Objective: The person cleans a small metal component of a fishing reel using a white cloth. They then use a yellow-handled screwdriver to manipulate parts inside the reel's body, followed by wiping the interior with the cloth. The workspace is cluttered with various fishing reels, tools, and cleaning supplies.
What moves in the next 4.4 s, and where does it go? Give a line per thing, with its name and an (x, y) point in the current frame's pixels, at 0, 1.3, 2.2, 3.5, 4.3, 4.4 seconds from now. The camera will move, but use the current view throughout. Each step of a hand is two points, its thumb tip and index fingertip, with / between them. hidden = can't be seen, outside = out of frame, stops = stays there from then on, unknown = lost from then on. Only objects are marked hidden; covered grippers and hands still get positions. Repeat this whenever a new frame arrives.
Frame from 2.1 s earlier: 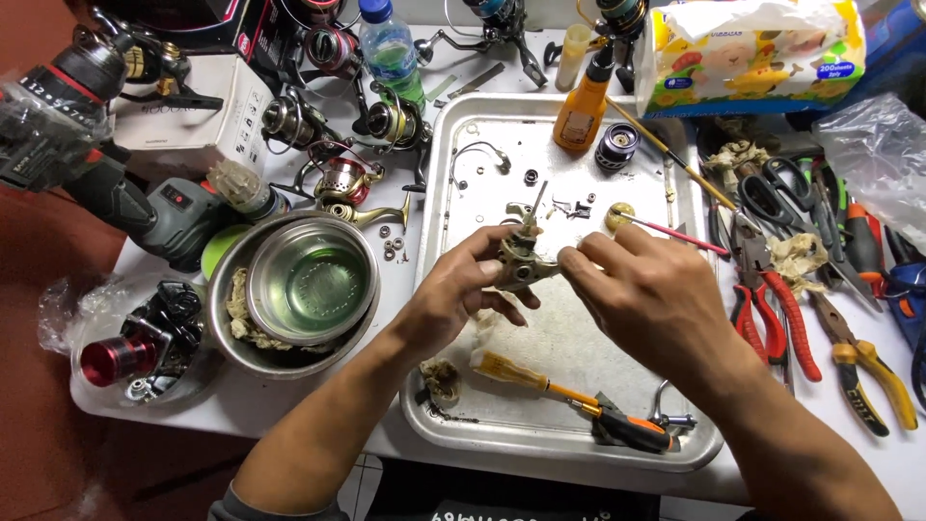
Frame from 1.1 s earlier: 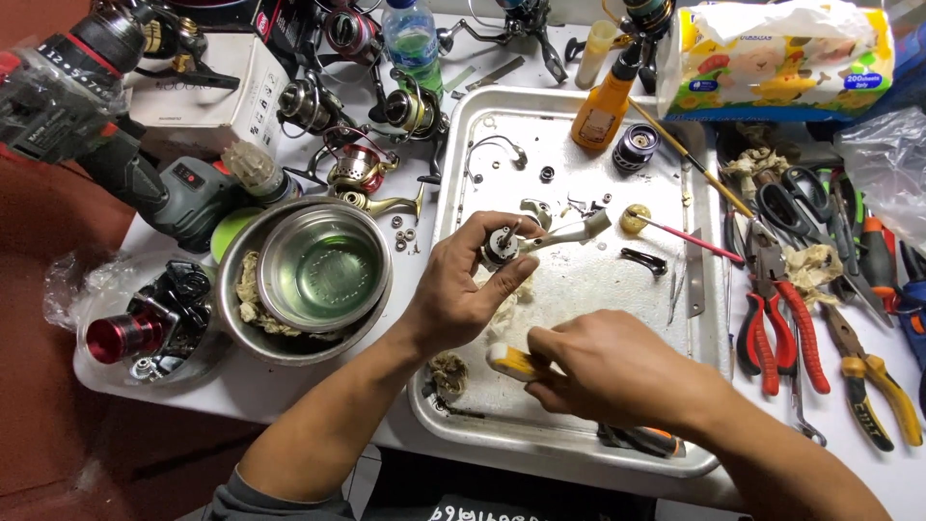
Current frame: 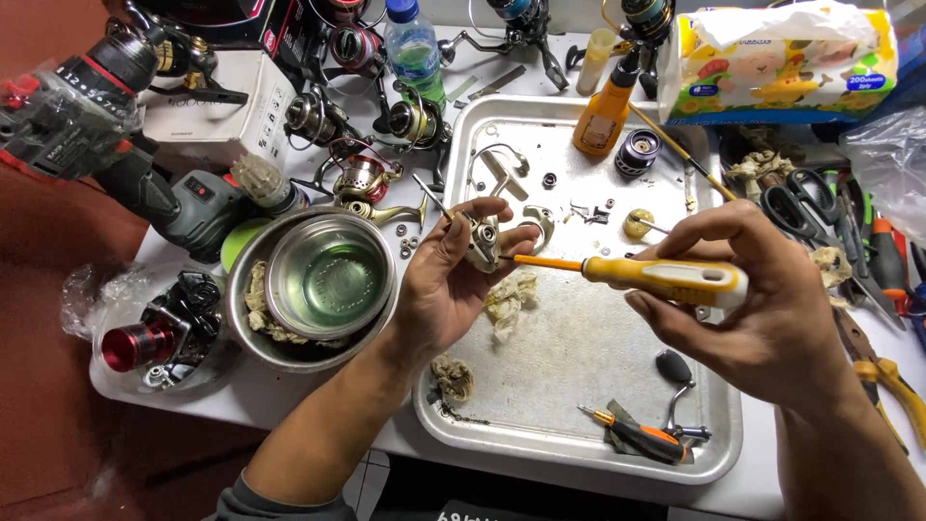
silver fishing reel body: (483, 242) (480, 261) (450, 245) (443, 273) (431, 271) (427, 265)
yellow-handled screwdriver: (622, 272) (583, 294) (545, 294) (561, 311) (542, 296) (543, 292)
left hand: (458, 221)/(500, 210) (458, 232)/(502, 245) (398, 222)/(470, 240) (363, 266)/(461, 253) (352, 259)/(478, 255) (342, 246)/(469, 246)
right hand: (632, 308)/(672, 249) (592, 327)/(599, 293) (548, 320)/(527, 277) (576, 333)/(551, 300) (542, 305)/(521, 276) (565, 301)/(515, 278)

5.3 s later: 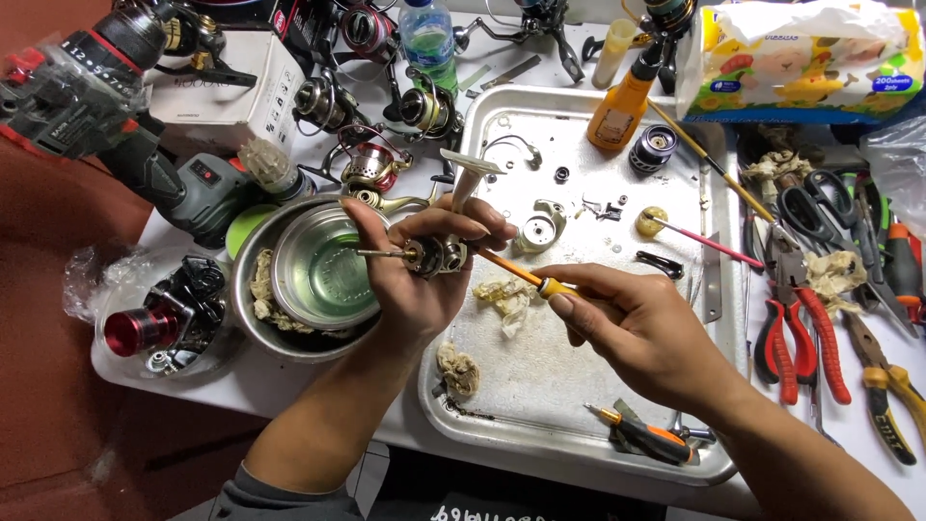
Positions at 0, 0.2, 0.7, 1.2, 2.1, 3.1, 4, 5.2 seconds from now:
silver fishing reel body: (440, 252) (437, 259) (434, 260) (436, 243) (454, 262) (447, 259) (455, 258) (480, 285)
yellow-handled screwdriver: (553, 289) (550, 294) (547, 280) (552, 304) (546, 308) (532, 319) (574, 312) (598, 302)
left hand: (345, 208)/(473, 238) (350, 229)/(486, 245) (367, 226)/(497, 235) (356, 190)/(471, 201) (392, 217)/(489, 267) (383, 210)/(467, 266) (379, 218)/(489, 242) (547, 309)/(523, 280)
right hand: (556, 303)/(534, 279) (560, 294)/(525, 294) (551, 283)/(523, 260) (550, 324)/(529, 294) (541, 324)/(525, 293) (556, 367)/(512, 296) (579, 348)/(563, 302) (589, 317)/(575, 292)

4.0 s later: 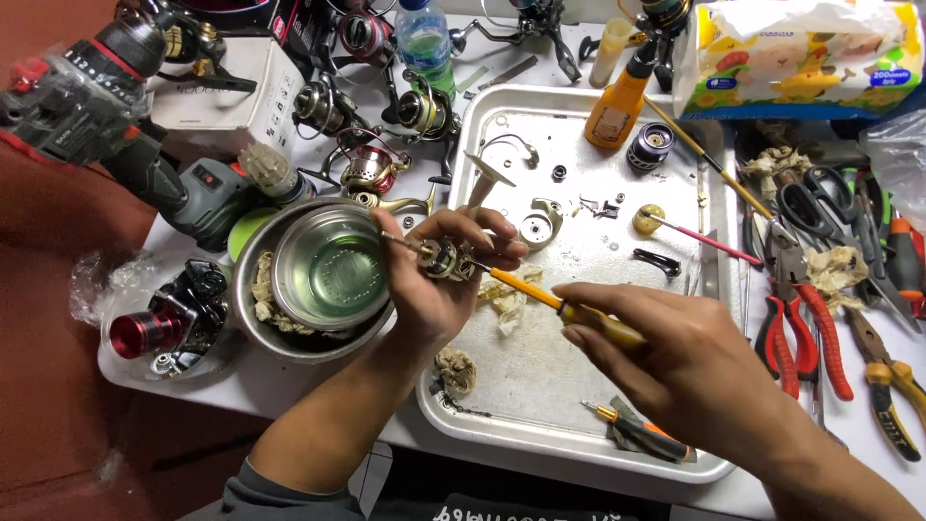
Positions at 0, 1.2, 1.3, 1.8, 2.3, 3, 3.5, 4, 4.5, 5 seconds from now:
silver fishing reel body: (449, 258) (474, 284) (473, 282) (465, 280) (467, 280) (463, 274) (461, 269) (459, 271) (458, 269) (462, 280)
yellow-handled screwdriver: (567, 310) (590, 299) (588, 294) (594, 291) (595, 302) (591, 292) (588, 285) (594, 287) (587, 278) (591, 285)
left hand: (373, 219)/(482, 241) (541, 307)/(517, 279) (537, 302)/(523, 274) (524, 288)/(517, 272) (522, 294)/(529, 269) (519, 287)/(524, 260) (516, 275)/(519, 261) (513, 275)/(512, 269) (515, 275)/(516, 255) (517, 283)/(518, 260)
right hand: (573, 345)/(557, 299) (582, 315)/(568, 289) (586, 306)/(566, 283) (619, 299)/(581, 291) (608, 322)/(580, 300) (605, 308)/(573, 287) (612, 305)/(592, 283) (619, 318)/(600, 260) (603, 309)/(582, 273) (613, 283)/(583, 294)

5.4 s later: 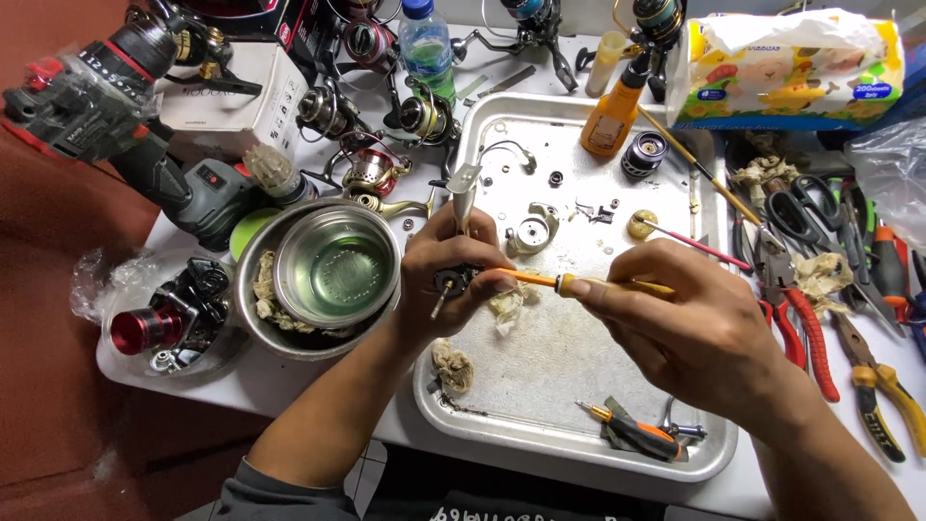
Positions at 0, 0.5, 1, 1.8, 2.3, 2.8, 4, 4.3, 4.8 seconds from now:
yellow-handled screwdriver: (582, 287) (581, 280) (582, 282) (583, 266) stops
right hand: (599, 302)/(568, 287) (604, 302)/(592, 274) (637, 279)/(592, 257) (628, 231)/(587, 261) (605, 299)/(600, 272) (624, 247)/(601, 271) (610, 292)/(613, 218) (661, 246)/(611, 205) (633, 282)/(627, 206)

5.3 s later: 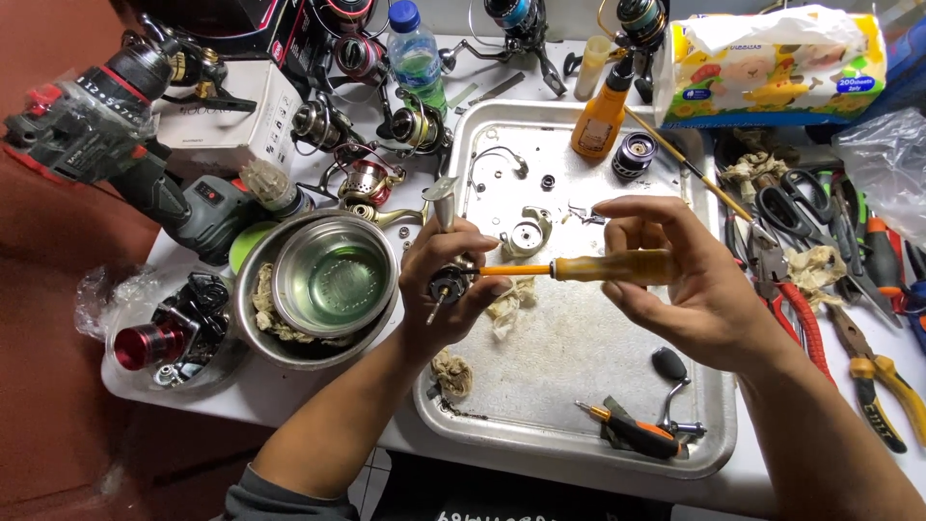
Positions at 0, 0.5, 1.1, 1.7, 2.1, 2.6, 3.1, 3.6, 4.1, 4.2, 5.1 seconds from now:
silver fishing reel body: (449, 278) (450, 279) (454, 280) (453, 254) (476, 285) (511, 297) (515, 302) (482, 278) (465, 275) (465, 274) (470, 281)
yellow-handled screwdriver: (576, 269) (576, 274) (577, 282) (594, 248) (580, 312) (578, 313) (575, 317) (577, 318) (630, 278) (625, 284) (593, 293)
left hand: (502, 285)/(491, 247) (506, 285)/(491, 250) (510, 278)/(495, 267) (452, 255)/(487, 241) (516, 324)/(526, 262) (541, 319)/(539, 240) (539, 324)/(542, 249) (517, 297)/(509, 260) (500, 285)/(482, 266) (501, 285)/(480, 267) (493, 296)/(491, 270)
right hand: (606, 290)/(602, 214) (613, 261)/(599, 217) (575, 302)/(575, 281) (600, 270)/(598, 248) (597, 336)/(594, 316) (547, 319)/(535, 298) (541, 308)/(537, 304) (584, 345)/(593, 317) (639, 296)/(630, 284) (630, 301)/(619, 290) (597, 305)/(587, 313)

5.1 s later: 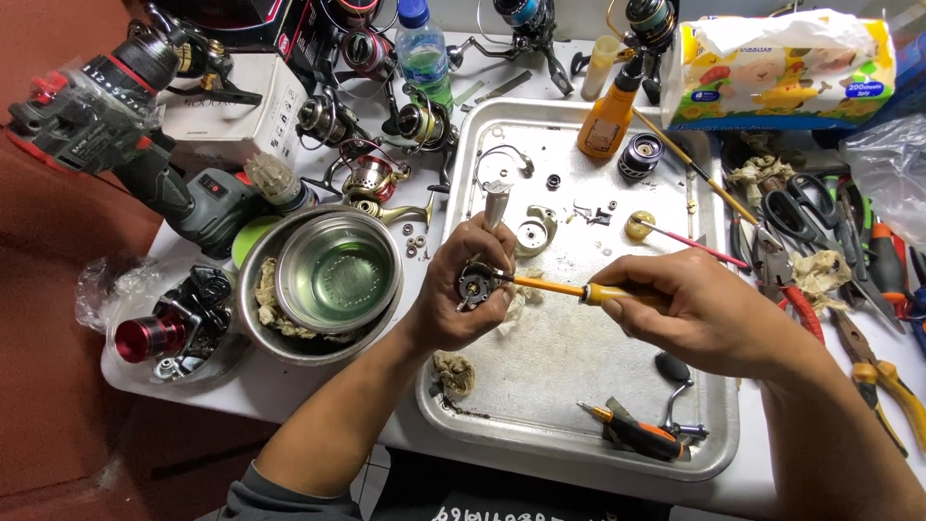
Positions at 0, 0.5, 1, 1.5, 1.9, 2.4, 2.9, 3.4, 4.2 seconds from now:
silver fishing reel body: (477, 279) (478, 279) (481, 276) (486, 282) (496, 289) (505, 291) (508, 290) (510, 291) (521, 283)
left hand: (500, 295)/(499, 268) (498, 293)/(505, 266) (505, 288)/(506, 264) (525, 287)/(521, 281) (533, 295)/(530, 282) (543, 295)/(539, 282) (542, 292)/(543, 285) (545, 294)/(544, 286) (541, 301)/(554, 236)
right hand: (605, 306)/(593, 314) (600, 305)/(588, 299) (599, 303)/(590, 274) (581, 315)/(578, 285) (569, 313)/(563, 297) (566, 306)/(577, 297) (572, 304)/(568, 294) (567, 301)/(560, 291) (566, 292)/(560, 280)

